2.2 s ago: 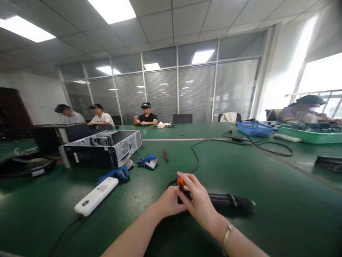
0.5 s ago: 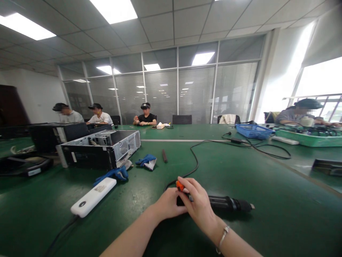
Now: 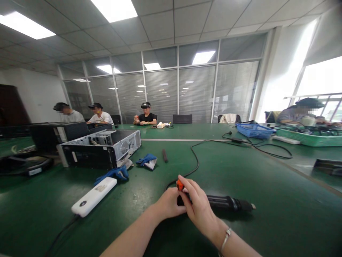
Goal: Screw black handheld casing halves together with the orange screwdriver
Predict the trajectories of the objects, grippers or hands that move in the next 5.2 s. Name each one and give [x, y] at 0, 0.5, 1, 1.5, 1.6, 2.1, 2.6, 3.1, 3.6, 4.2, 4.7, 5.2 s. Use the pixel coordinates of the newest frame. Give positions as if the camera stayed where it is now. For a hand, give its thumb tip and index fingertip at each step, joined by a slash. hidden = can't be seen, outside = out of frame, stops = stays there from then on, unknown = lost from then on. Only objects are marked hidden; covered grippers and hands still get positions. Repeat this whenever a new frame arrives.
orange-handled screwdriver: [180, 185] [179, 185] [179, 186] [180, 187] [181, 187] [180, 185] [180, 186] [180, 186] [180, 185] [179, 186] [187, 187] [193, 240]
black casing half: [212, 199] [211, 198] [211, 199] [211, 199] [213, 199] [212, 199] [212, 199] [211, 199] [211, 199] [211, 199] [202, 198] [206, 200]
left hand: [187, 207]/[192, 199] [187, 207]/[190, 202] [187, 206]/[191, 201] [187, 206]/[190, 201] [188, 207]/[191, 200] [188, 207]/[191, 201] [187, 206]/[189, 204] [188, 206]/[191, 201] [187, 207]/[191, 203] [187, 206]/[189, 204] [189, 208]/[191, 201] [191, 214]/[191, 193]
right hand: [184, 193]/[179, 177] [184, 194]/[178, 178] [183, 195]/[178, 178] [183, 194]/[177, 179] [184, 191]/[178, 178] [185, 193]/[177, 177] [184, 194]/[177, 177] [183, 196]/[178, 177] [183, 196]/[178, 179] [182, 194]/[177, 177] [186, 196]/[187, 175] [195, 243]/[180, 230]

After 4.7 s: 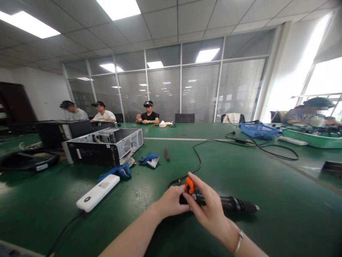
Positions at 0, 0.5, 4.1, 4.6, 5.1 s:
orange-handled screwdriver: [190, 187] [195, 239] [205, 240] stops
black corded electric screwdriver body: [220, 205] [216, 205] [304, 192] stops
black casing half: [204, 198] [209, 200] hidden [270, 184] [250, 180]
left hand: [192, 208]/[193, 201] [193, 214]/[194, 193] [186, 202]/[187, 195] stops
right hand: [189, 196]/[190, 175] [197, 242]/[182, 229] unknown

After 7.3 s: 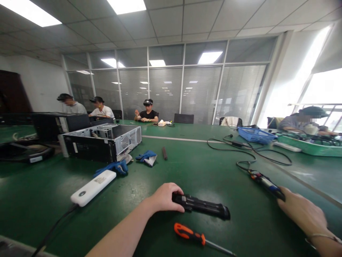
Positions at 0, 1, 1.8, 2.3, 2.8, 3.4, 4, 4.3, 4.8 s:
black corded electric screwdriver body: [273, 188] [196, 187] stops
black casing half: [201, 206] [200, 205] [196, 203] [196, 198] [191, 183] [189, 183] stops
left hand: [185, 214]/[184, 197] [186, 215]/[185, 197] [186, 216]/[185, 196] [187, 212]/[187, 191] [176, 185]/[181, 176] [172, 184]/[178, 176] [173, 184]/[177, 177] [173, 185]/[178, 178] [175, 189]/[179, 176]
right hand: [279, 196]/[276, 190] [202, 189]/[196, 179] [205, 206]/[204, 203] [207, 206]/[202, 198] [200, 189]/[196, 181] [195, 188]/[192, 181] stops

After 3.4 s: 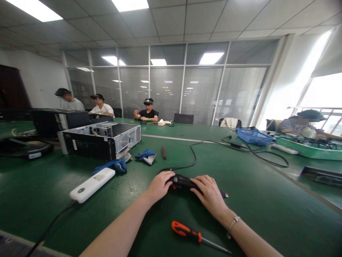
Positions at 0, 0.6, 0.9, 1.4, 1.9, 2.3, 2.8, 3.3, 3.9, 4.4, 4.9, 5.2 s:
orange-handled screwdriver: [196, 235] [196, 235] [196, 235] [196, 235] [196, 235] [196, 235] [196, 235] [196, 235] [206, 172] [193, 185] [190, 186] [189, 188]
black corded electric screwdriver body: [194, 187] [193, 187] [193, 187] [194, 187] [194, 187] [194, 186] [194, 186] [193, 190] [198, 191] [201, 194] stops
black casing half: [187, 182] [186, 182] [187, 183] [186, 183] [187, 182] [187, 181] [188, 181] [187, 185] [193, 186] [190, 190] [191, 190] [194, 192]
left hand: [171, 183]/[177, 175] [171, 183]/[176, 176] [172, 184]/[177, 177] [174, 188]/[177, 176] [176, 191]/[179, 173] [174, 189]/[179, 174] [174, 188]/[180, 175] [176, 191]/[179, 181] [177, 193]/[180, 183] [180, 196]/[183, 185] [183, 196]/[184, 186] [183, 193]/[189, 187]
right hand: [193, 188]/[191, 180] [193, 189]/[191, 181] [193, 189]/[191, 182] [194, 189]/[191, 182] [195, 186]/[193, 181] [196, 185]/[193, 180] [196, 187]/[193, 181] [193, 193]/[192, 187] [204, 173]/[209, 158] [195, 189]/[193, 176] [194, 189]/[189, 176] [191, 193]/[187, 181]

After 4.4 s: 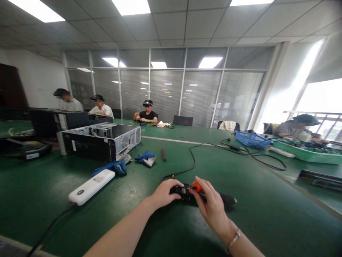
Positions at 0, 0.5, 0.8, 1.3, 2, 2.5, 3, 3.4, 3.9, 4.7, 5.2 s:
orange-handled screwdriver: [194, 188] [191, 189] [190, 190] [192, 189] [192, 190] [193, 189] [194, 187] [194, 187] [193, 188] [196, 186] [203, 183]
black casing half: [191, 193] [191, 193] [195, 195] [197, 195] [196, 195] [196, 195] [198, 194] [197, 194] [197, 195] [198, 193] [196, 191]
right hand: [196, 192]/[195, 178] [195, 191]/[190, 179] [193, 195]/[189, 183] [194, 194]/[191, 182] [195, 194]/[190, 184] [196, 195]/[192, 182] [197, 193]/[195, 179] [197, 194]/[195, 179] [196, 195]/[194, 179] [197, 192]/[198, 175] [203, 188]/[212, 174]

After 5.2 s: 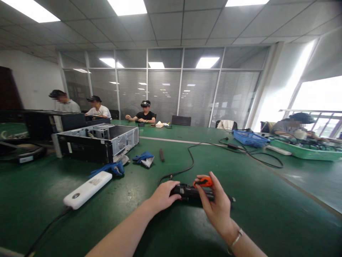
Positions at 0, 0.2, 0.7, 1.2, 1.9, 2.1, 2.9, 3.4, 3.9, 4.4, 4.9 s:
orange-handled screwdriver: [201, 183] [200, 180] [200, 177] [195, 173] [196, 170] [193, 171] [193, 175] [196, 172] stops
left hand: [180, 199]/[181, 184] [181, 199]/[183, 187] [184, 203]/[186, 191] [184, 200]/[185, 185] [183, 196]/[183, 185] [183, 198]/[184, 187] stops
right hand: [201, 188]/[209, 174] [200, 185]/[207, 170] [201, 181]/[208, 164] [197, 177]/[200, 160] [195, 173]/[200, 159] [193, 175]/[196, 161] [192, 180]/[196, 165] [195, 176]/[200, 161] [196, 176]/[202, 161] [195, 177]/[200, 162] [195, 177]/[199, 162]

